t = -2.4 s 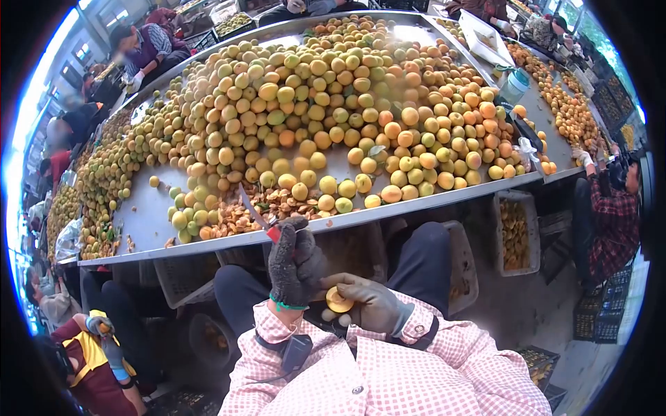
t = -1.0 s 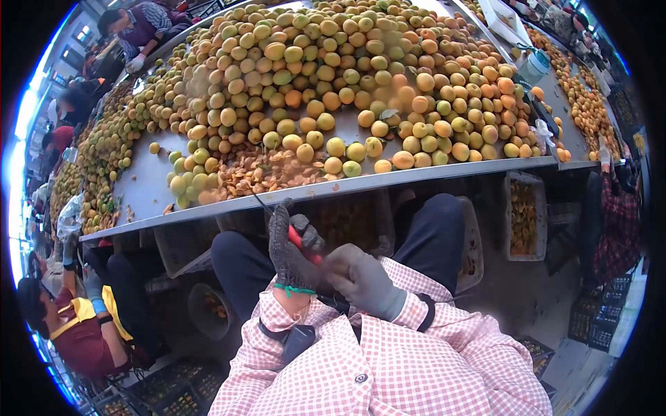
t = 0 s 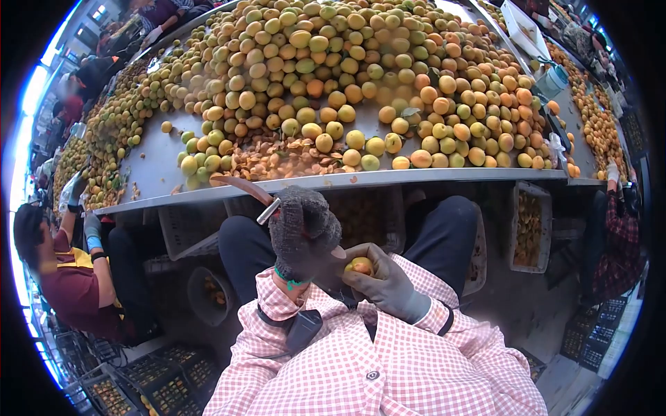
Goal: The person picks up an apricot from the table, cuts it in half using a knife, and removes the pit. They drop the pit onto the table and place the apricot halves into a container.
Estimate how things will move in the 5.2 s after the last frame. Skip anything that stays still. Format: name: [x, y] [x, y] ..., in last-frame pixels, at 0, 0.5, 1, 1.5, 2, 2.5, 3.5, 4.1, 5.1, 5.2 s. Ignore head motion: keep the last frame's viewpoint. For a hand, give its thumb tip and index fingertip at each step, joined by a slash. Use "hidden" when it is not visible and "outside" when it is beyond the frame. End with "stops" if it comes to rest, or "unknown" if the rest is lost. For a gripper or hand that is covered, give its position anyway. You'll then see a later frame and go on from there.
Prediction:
red-handled curved knife: [271, 204] [289, 211] [291, 205] [302, 189] [260, 192] [253, 213] [285, 204] [343, 218] hidden hidden
orange apricot half: [359, 268] [364, 263] [360, 265] [370, 280] [371, 240] hidden hidden hidden hidden hidden
yellow apricot: hidden hidden hidden hidden hidden hidden hidden [447, 81] [145, 268] [136, 359]
left hand: [288, 203]/[316, 208] [315, 211]/[332, 225] [311, 213]/[345, 210] [315, 193]/[337, 207] [264, 191]/[279, 200] [254, 209]/[266, 215] [298, 206]/[305, 213] [356, 229]/[357, 231] [333, 263]/[339, 259] [304, 273]/[309, 268]
right hand: [344, 274]/[344, 259] [347, 269]/[353, 254] [343, 281]/[346, 255] [341, 283]/[348, 263] [376, 213]/[359, 225] [361, 220]/[359, 222] [443, 155]/[466, 118] [442, 91]/[447, 71] [148, 299]/[143, 275] [147, 376]/[128, 352]

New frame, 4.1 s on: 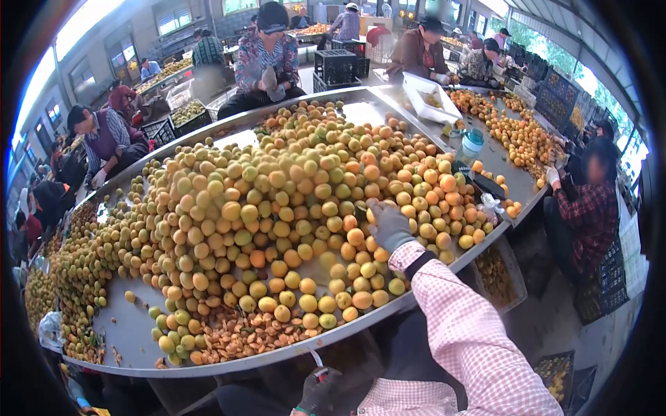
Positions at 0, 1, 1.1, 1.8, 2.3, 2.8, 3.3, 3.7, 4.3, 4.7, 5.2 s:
red-handled curved knife: [321, 368] hidden hidden [242, 378] [255, 352] [283, 395] [319, 384] [309, 380] [334, 388] [327, 378] [311, 361]
yellow apricot: [373, 215] outside hidden hidden hidden [337, 404] [344, 378] [351, 372] [346, 387] [335, 381] [329, 366]
left hand: [335, 374]/[337, 374] [327, 404]/[330, 399] outside/[309, 414] [260, 382]/[267, 378] [266, 364]/[276, 361] [300, 393]/[297, 391] [325, 410]/[327, 400] [321, 400]/[314, 393] [328, 403]/[322, 390] [334, 395]/[322, 382] [317, 383]/[310, 365]
right hand: [371, 228]/[371, 205] outside unknown

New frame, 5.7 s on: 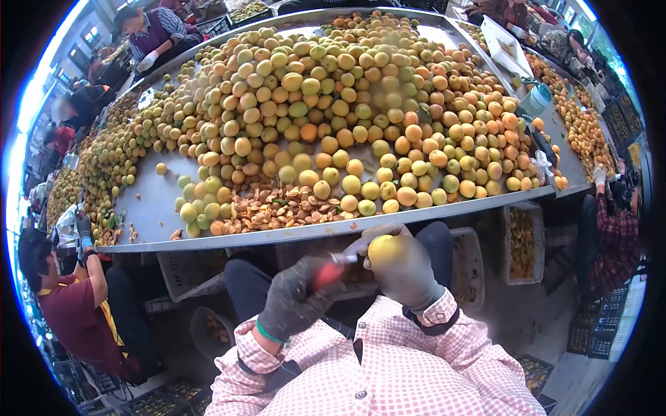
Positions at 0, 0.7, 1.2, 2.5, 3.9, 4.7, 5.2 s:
red-handled curved knife: [339, 262] [339, 302] [341, 279] [323, 273] [346, 303] [349, 281] [349, 302]
yellow apricot: [387, 253] [376, 281] [367, 270] [382, 263] [377, 291] [369, 261] [395, 248]
left hand: [337, 287]/[329, 266] [343, 314]/[337, 292] [336, 288]/[338, 271] [347, 303]/[346, 289] [347, 309]/[350, 293] [360, 303]/[354, 296] [357, 324]/[354, 315]
right hand: [373, 265]/[376, 232] [355, 308]/[367, 263] [344, 284]/[364, 247] [368, 277]/[370, 245] [361, 317]/[367, 278] [384, 251]/[368, 243] [416, 240]/[391, 235]

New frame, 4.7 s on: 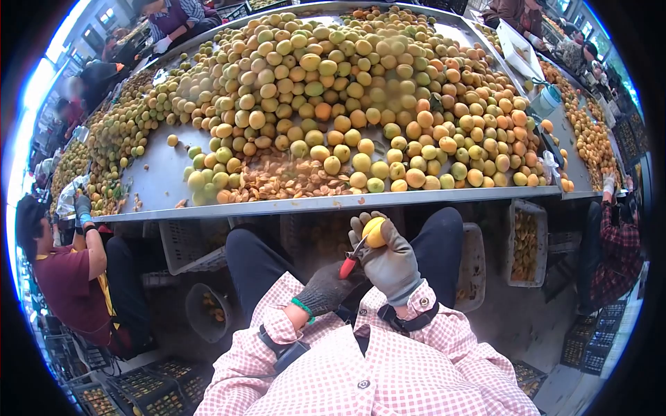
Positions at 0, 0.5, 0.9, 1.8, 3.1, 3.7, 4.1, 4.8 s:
red-handled curved knife: [354, 256] [352, 279] [330, 243] [339, 254] [357, 257] [340, 236] [322, 222] [352, 233]
yellow apricot: [376, 233] [402, 223] [378, 250] [361, 264] [370, 265] [360, 273] [395, 242] [365, 272]
left hand: [363, 278]/[357, 272] [358, 302]/[356, 293] [348, 268]/[339, 249] [373, 277]/[366, 243] [381, 283]/[371, 231] [375, 269]/[376, 239] [342, 246]/[365, 228] [344, 247]/[332, 204]
right hand: [391, 223]/[376, 215] [424, 215]/[399, 209] [393, 228]/[368, 235] [380, 246]/[368, 249] [366, 261]/[366, 247] [363, 261]/[367, 264] [410, 210]/[390, 222] [358, 262]/[357, 239]

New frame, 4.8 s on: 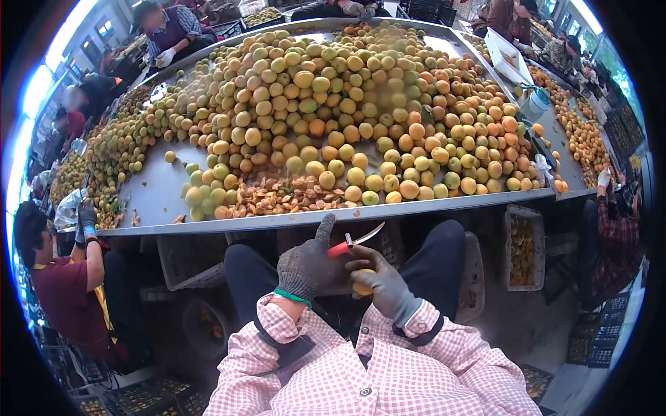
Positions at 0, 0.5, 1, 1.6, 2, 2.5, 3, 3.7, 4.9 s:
red-handled curved knife: [349, 244] [289, 225] [302, 237] [306, 217] [322, 234] [297, 227] [314, 234] [304, 232] [255, 233]
yellow apricot: [363, 283] [352, 301] [362, 299] [372, 276] [375, 277] [368, 286] [375, 287] [368, 295] [365, 259]
left hand: [341, 258]/[328, 217] [321, 246]/[332, 245] [347, 260]/[354, 255] [324, 223]/[346, 223] [345, 237]/[359, 238] [307, 224]/[335, 227] [333, 231]/[347, 239] [328, 229]/[350, 237] [265, 223]/[281, 231]
right hand: [355, 273]/[354, 250] [343, 291]/[323, 292] [359, 280]/[344, 276] [367, 271]/[359, 259] [360, 279]/[358, 269] [354, 292]/[355, 275] [358, 294]/[360, 278] [348, 299]/[356, 276] [377, 235]/[355, 242]

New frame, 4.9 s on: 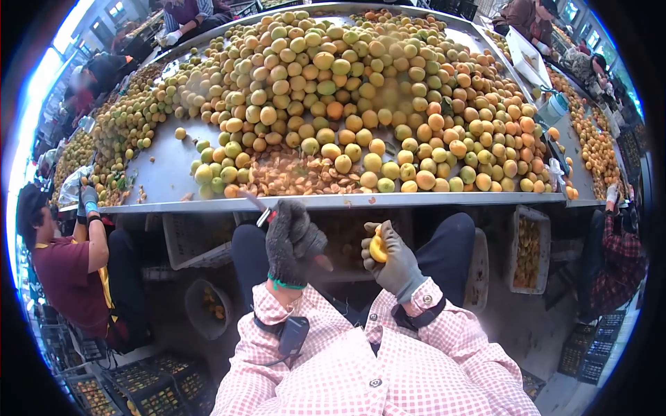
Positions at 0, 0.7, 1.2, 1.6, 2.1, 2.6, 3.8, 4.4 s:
red-handled curved knife: [270, 214] [268, 232] [275, 229] [298, 226] [322, 232] [332, 240] [323, 236] [369, 249]
yellow apricot: hidden hidden hidden hidden hidden hidden [342, 131] [388, 250]
left hand: [280, 205]/[296, 214] [283, 224]/[293, 231] [291, 224]/[301, 231] [317, 226]/[323, 232] [341, 233]/[344, 241] [349, 245]/[349, 251] [342, 243]/[344, 243] [356, 268]/[368, 265]
right hand: [392, 224]/[369, 229] [403, 239]/[400, 241] [369, 177]/[358, 161] [379, 154]/[374, 147] [357, 129]/[346, 117] [354, 132]/[344, 119] [340, 128]/[336, 123] [395, 226]/[373, 234]

